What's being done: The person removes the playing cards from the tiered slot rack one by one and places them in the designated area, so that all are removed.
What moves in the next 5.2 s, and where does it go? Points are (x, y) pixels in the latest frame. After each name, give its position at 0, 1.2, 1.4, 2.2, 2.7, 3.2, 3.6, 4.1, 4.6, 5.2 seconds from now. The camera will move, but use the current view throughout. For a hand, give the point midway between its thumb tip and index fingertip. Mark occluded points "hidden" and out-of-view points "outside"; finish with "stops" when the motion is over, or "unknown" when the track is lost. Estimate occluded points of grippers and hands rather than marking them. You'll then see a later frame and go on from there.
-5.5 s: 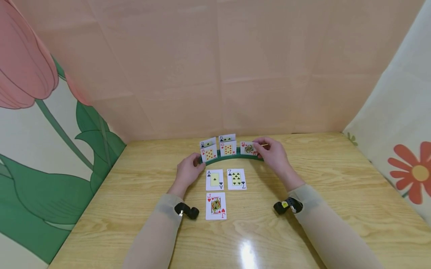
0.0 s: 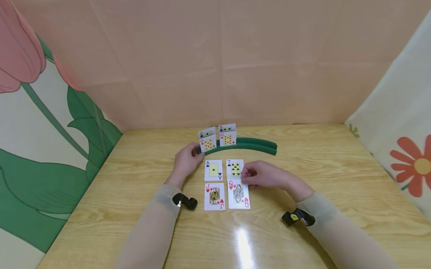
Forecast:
right hand: (251, 181) (250, 184) (250, 185) (250, 185) (250, 185) (250, 185) (250, 185) (251, 185) (251, 185) (250, 168)

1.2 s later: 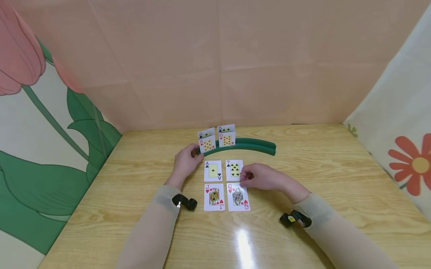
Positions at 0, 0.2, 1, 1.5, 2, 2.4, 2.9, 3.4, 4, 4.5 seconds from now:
right hand: (249, 184) (249, 185) (249, 185) (249, 185) (249, 185) (249, 185) (250, 185) (250, 185) (249, 168) (249, 141)

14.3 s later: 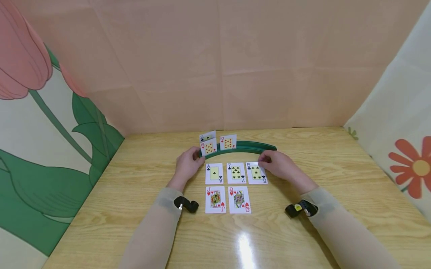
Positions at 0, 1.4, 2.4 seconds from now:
right hand: (267, 163) (265, 164) (257, 142)

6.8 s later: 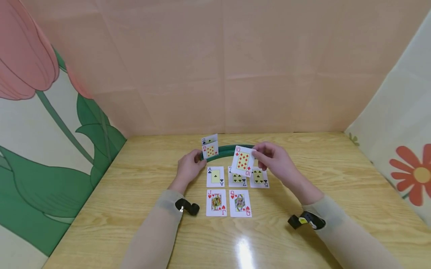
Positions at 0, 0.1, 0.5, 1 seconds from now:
ten of diamonds card: (243, 161) (244, 163) (249, 169) (253, 180)
right hand: (260, 153) (262, 154) (266, 161) (269, 171)

